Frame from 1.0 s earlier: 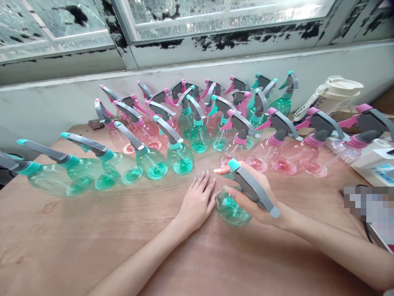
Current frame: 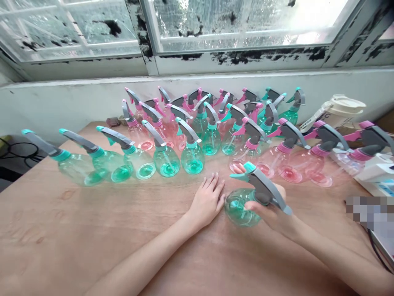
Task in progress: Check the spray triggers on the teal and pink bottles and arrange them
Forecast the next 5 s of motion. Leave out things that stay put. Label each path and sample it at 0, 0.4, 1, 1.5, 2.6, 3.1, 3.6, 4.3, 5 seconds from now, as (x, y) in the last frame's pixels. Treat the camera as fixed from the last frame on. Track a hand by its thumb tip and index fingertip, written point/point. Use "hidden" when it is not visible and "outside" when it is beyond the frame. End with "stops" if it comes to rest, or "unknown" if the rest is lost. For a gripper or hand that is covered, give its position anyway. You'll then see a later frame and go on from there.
teal spray bottle: (247, 200) (247, 198) (220, 157) (217, 151) stops
pink spray bottle: (247, 150) (247, 150) (247, 150) (247, 150) (258, 174) (282, 208) (268, 202) (263, 193) (263, 192)
left hand: (224, 196)/(224, 183) (216, 198)/(220, 187) (211, 205)/(219, 196) (214, 208)/(219, 193) (213, 204)/(216, 192) (215, 201)/(216, 189) (229, 210)/(231, 198) stops
right hand: (241, 205)/(238, 174) (246, 207)/(248, 191) (214, 159)/(222, 149) (215, 156)/(225, 140) (250, 181)/(262, 169) (264, 216)/(262, 167) (255, 188)/(246, 176) (253, 183)/(250, 180) (253, 185)/(247, 168)

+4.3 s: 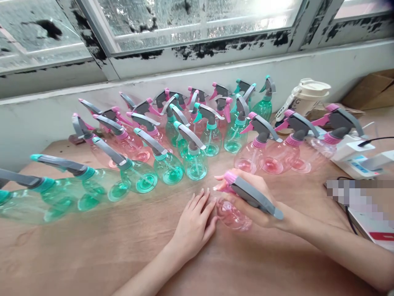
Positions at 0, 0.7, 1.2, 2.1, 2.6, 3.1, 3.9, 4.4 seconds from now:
right hand: (227, 196)/(223, 193) (227, 198)/(218, 179) (227, 197)/(217, 183) (228, 199)/(219, 181) (228, 198)/(220, 184) (227, 197)/(227, 193) (229, 199)/(221, 185) (226, 197)/(228, 194)

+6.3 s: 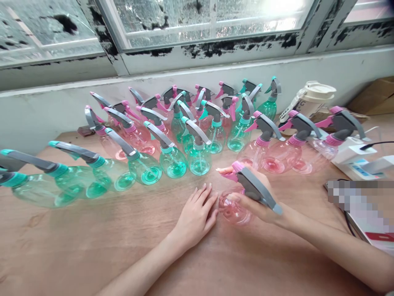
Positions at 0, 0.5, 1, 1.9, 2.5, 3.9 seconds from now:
pink spray bottle: (239, 201) (237, 206) (230, 173) (227, 147) stops
pink spray bottle: (257, 147) (257, 147) (257, 147) (257, 147) (257, 146) (242, 194)
right hand: (229, 197)/(227, 175) (235, 216)/(241, 173) (232, 175)/(238, 162) (259, 165)/(258, 161) (246, 150)/(259, 143) (234, 179)/(229, 164)

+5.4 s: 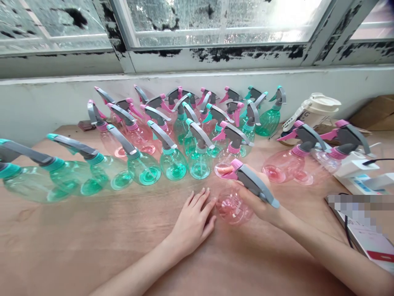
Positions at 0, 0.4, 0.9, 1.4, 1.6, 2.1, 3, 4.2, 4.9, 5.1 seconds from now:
right hand: (231, 185)/(224, 171) (232, 184)/(225, 178) (231, 184)/(238, 190) (231, 188)/(228, 182) (232, 187)/(228, 183) (232, 188)/(226, 181) (232, 191)/(226, 179) (230, 188)/(231, 187) (232, 191)/(226, 179) (233, 191)/(227, 181)

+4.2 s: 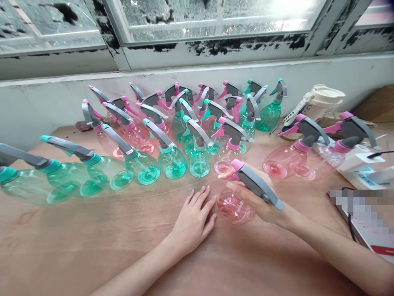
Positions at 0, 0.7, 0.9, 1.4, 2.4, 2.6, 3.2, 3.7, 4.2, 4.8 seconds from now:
pink spray bottle: (239, 199) (240, 200) (241, 200) (241, 200) (241, 200) (242, 202) (256, 199) (265, 159) (258, 150) (260, 150)
right hand: (230, 186)/(230, 185) (232, 189)/(226, 177) (233, 189)/(226, 179) (233, 189)/(225, 175) (230, 192)/(229, 184) (228, 200)/(229, 170) (259, 203)/(264, 192) (266, 157)/(268, 145) (259, 148)/(266, 133) (306, 153)/(322, 147)

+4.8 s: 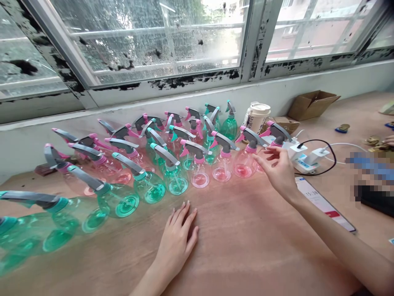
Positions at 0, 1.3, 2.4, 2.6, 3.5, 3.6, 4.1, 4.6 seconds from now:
pink spray bottle: (248, 156) (261, 244) (204, 206) (203, 204) (206, 204) stops
right hand: (254, 156)/(265, 149) (246, 253)/(249, 197) (193, 195)/(186, 186) (193, 195)/(188, 190) (194, 197)/(187, 189) (194, 198)/(187, 189) (195, 201)/(185, 188) (194, 199)/(202, 204)

